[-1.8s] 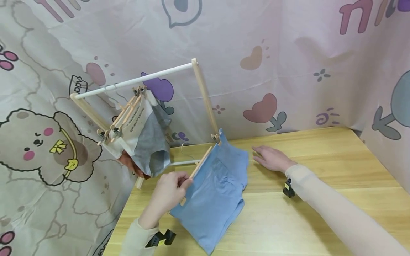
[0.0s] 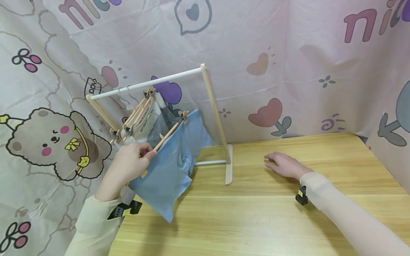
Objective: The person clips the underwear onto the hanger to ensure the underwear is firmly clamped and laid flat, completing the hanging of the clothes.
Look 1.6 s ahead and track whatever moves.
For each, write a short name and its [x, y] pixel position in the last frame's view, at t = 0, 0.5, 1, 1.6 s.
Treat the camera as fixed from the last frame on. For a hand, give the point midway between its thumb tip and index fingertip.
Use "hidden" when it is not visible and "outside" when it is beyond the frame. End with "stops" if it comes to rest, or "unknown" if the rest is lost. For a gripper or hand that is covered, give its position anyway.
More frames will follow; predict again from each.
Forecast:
light blue underwear: [170, 167] [167, 155] [163, 142] [158, 139]
wooden clip hanger: [166, 137] [158, 122] [154, 111] [147, 107]
left hand: [149, 156] [143, 138] [140, 123] [132, 118]

